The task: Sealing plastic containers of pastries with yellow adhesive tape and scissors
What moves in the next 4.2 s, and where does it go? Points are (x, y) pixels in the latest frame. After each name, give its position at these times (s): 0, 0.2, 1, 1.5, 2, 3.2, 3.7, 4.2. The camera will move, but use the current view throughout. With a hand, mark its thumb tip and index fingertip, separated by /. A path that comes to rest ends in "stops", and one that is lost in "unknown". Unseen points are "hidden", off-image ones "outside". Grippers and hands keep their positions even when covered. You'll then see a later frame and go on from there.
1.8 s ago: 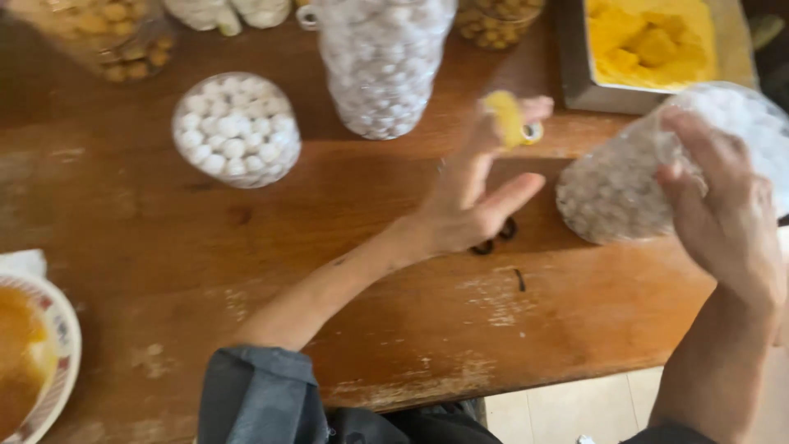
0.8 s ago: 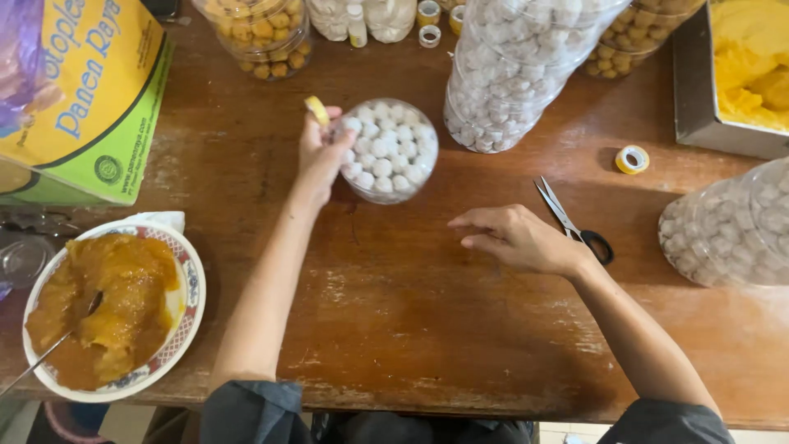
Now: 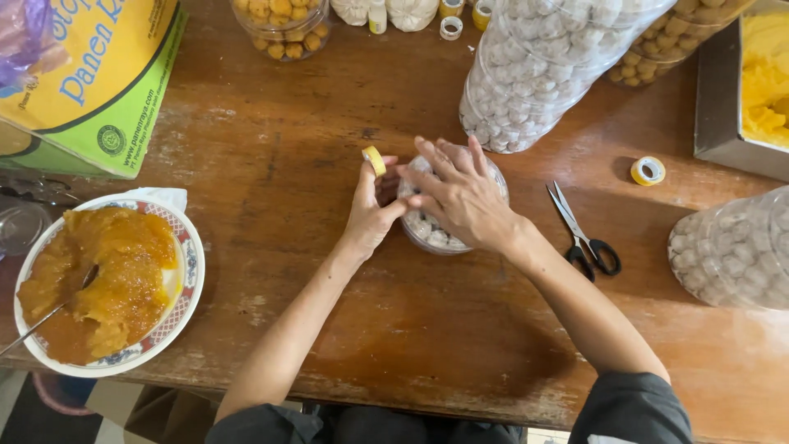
clear round container of white pastries: (452, 203) (447, 202) (468, 200) stops
yellow adhesive tape roll: (372, 162) (374, 162) (364, 161) (451, 238) (469, 271) (413, 261) (421, 253) (423, 251)
left hand: (417, 200)/(393, 158) (418, 200)/(396, 159) (398, 193)/(385, 151) (458, 260)/(459, 255) (471, 290)/(464, 281) (429, 276)/(412, 270) (440, 257)/(451, 221) (444, 251)/(453, 222)
right hand: (407, 203)/(408, 175) (428, 179)/(440, 146) (529, 194)/(526, 183) (468, 264)/(467, 233) (489, 275)/(486, 270) (489, 281)/(486, 286) (496, 262)/(494, 266) (496, 254)/(497, 256)

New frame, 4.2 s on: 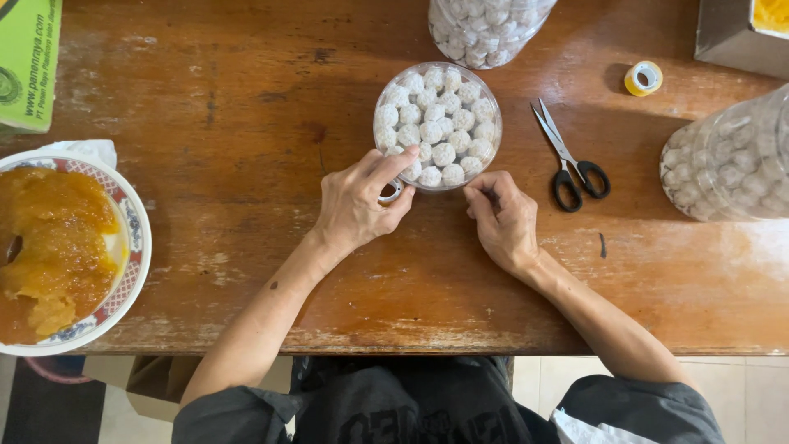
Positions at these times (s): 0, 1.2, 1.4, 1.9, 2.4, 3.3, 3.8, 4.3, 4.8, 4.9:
clear round container of white pastries: (436, 127) (436, 127) (433, 126) (445, 129) (443, 130) (462, 161) (472, 153) (468, 151) (494, 168) (494, 157)
yellow adhesive tape roll: (388, 190) (389, 192) (392, 192) (417, 195) (341, 134) (403, 199) (378, 159) (396, 116) (433, 205) (450, 208)
left hand: (413, 189)/(419, 154) (415, 190)/(418, 158) (420, 194)/(418, 160) (442, 209)/(417, 196) (358, 153)/(338, 134) (420, 217)/(404, 216) (375, 178)/(378, 166) (407, 136)/(399, 125) (444, 221)/(437, 224) (450, 229)/(441, 219)
right hand: (471, 187)/(473, 189) (441, 194)/(443, 138) (465, 181)/(462, 141) (404, 105)/(409, 60) (404, 106)/(408, 63) (419, 146)/(428, 111) (445, 119)/(458, 81) (441, 118)/(452, 79) (459, 117)/(464, 102) (468, 81)/(482, 81)

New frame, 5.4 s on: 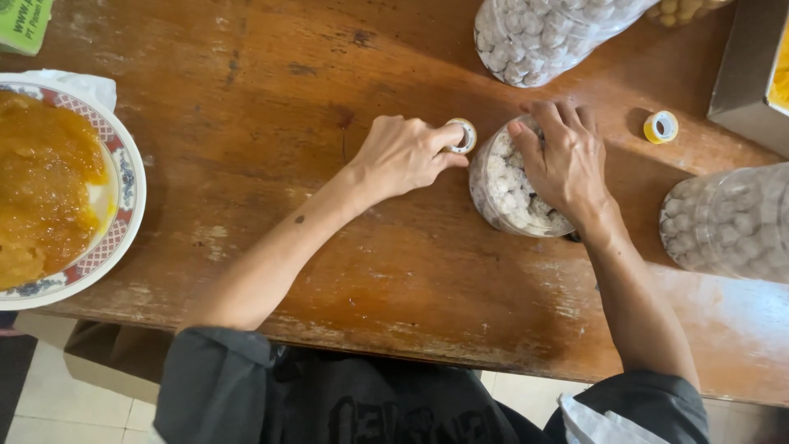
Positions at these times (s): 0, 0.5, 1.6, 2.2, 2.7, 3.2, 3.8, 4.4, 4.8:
clear round container of white pastries: (528, 176) (527, 177) (527, 181) (537, 201) (531, 193) (531, 193) (539, 180) (535, 178) (541, 192)
yellow adhesive tape roll: (459, 136) (475, 129) (462, 132) (471, 212) (460, 163) (478, 143) (488, 218) (479, 141) (479, 200)
left hand: (464, 163)/(451, 144) (478, 155)/(471, 138) (472, 160)/(460, 141) (483, 242)/(461, 229) (460, 187)/(451, 174) (485, 169)/(475, 152) (480, 237)/(478, 220) (487, 168)/(472, 149) (490, 226)/(471, 214)
right hand: (511, 126)/(525, 106) (513, 127)/(527, 112) (505, 141)/(520, 117) (494, 167)/(498, 141) (515, 143)/(530, 127) (518, 143)/(531, 128) (527, 127)/(532, 109) (521, 130)/(532, 114) (498, 151)/(506, 132)

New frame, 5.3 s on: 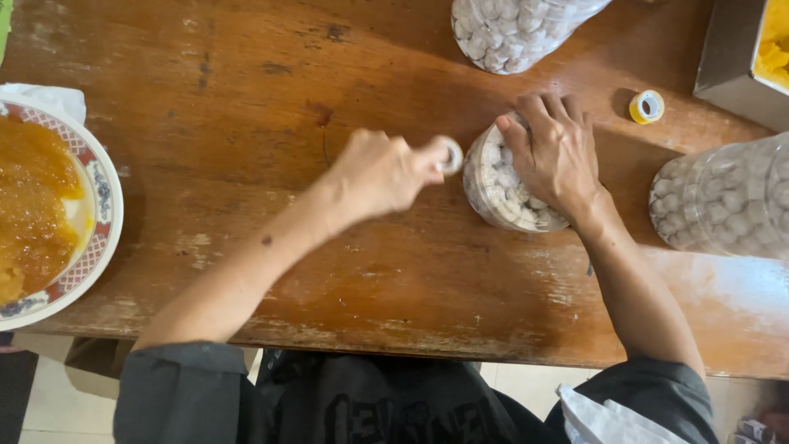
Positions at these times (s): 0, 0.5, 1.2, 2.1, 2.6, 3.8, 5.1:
clear round container of white pastries: (521, 171) (521, 171) (522, 175) (527, 178) (522, 176) (543, 181) (541, 181)
yellow adhesive tape roll: (446, 155) (459, 102) (473, 112) (421, 144) (458, 113) (496, 110) (499, 88)
black-handled scissors: (604, 193) (604, 193) (604, 193) (604, 193) (604, 193) (604, 193) (638, 178)
left hand: (437, 175)/(441, 161) (469, 130)/(454, 112) (481, 139)/(468, 125) (432, 170)/(408, 163) (470, 141)/(451, 128) (519, 149)/(497, 117) (503, 134)/(516, 95)
right hand: (501, 122)/(514, 112) (499, 122)/(513, 107) (495, 129)/(502, 114) (497, 132)/(507, 118) (494, 131)/(508, 116) (598, 170)/(594, 155) (629, 210)/(638, 163)

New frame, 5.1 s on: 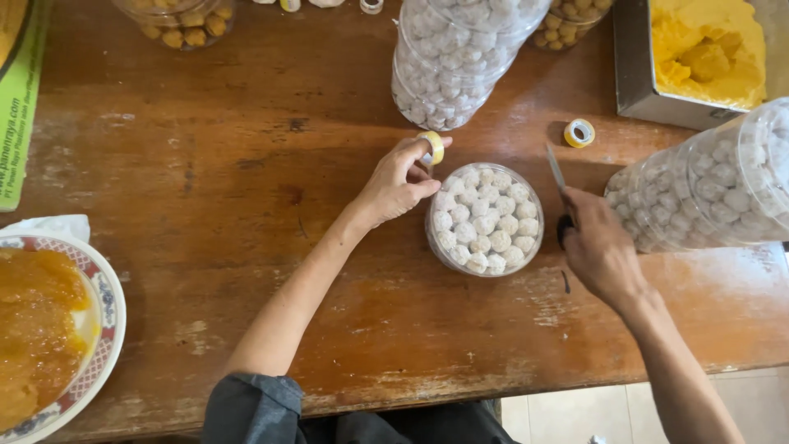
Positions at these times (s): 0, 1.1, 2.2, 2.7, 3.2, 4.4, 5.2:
clear round container of white pastries: (485, 218) (480, 219) (481, 217) (478, 218) (478, 218) (483, 218) (509, 228)
yellow adhesive tape roll: (429, 148) (434, 149) (419, 132) (420, 137) (418, 133) (433, 143) (480, 155)
black-handled scissors: (566, 201) (479, 200) (536, 179) (543, 186) stops
left hand: (442, 185)/(446, 151) (437, 186)/(453, 141) (434, 183)/(434, 124) (435, 184)/(431, 130) (432, 180)/(422, 130) (445, 160)/(445, 150) (507, 203)/(493, 165)
right hand: (573, 228)/(567, 187) (493, 220)/(475, 193) (537, 204)/(535, 175) (460, 166)/(454, 152) (462, 169)/(454, 157) (528, 180)/(541, 143) (550, 226)/(578, 194)

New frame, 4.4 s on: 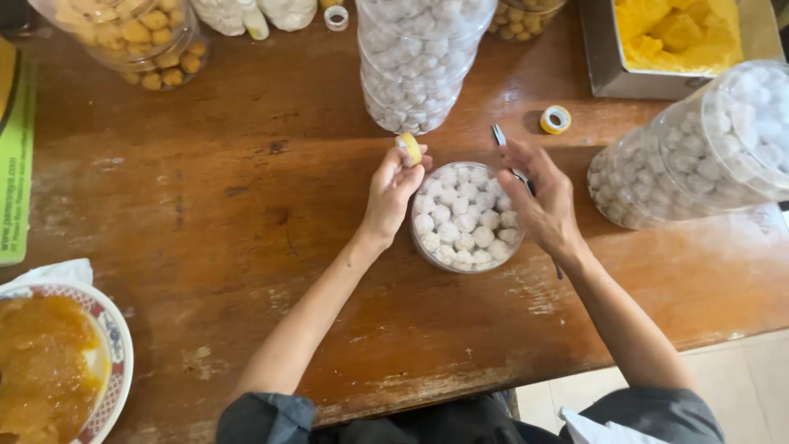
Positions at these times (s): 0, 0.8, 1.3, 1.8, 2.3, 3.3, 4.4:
clear round container of white pastries: (467, 217) (490, 224) outside outside outside hidden hidden
clear round container of white pastries: hidden hidden outside outside outside outside (394, 203)
yellow adhesive tape roll: (408, 150) (450, 157) (554, 117) (699, 61) outside outside (327, 212)
left hand: (421, 166)/(421, 156) (481, 201)/(464, 166) outside outside outside outside (376, 245)/(340, 202)
right hand: (501, 176)/(509, 139) (527, 218)/(552, 183) outside outside outside outside (426, 193)/(435, 160)

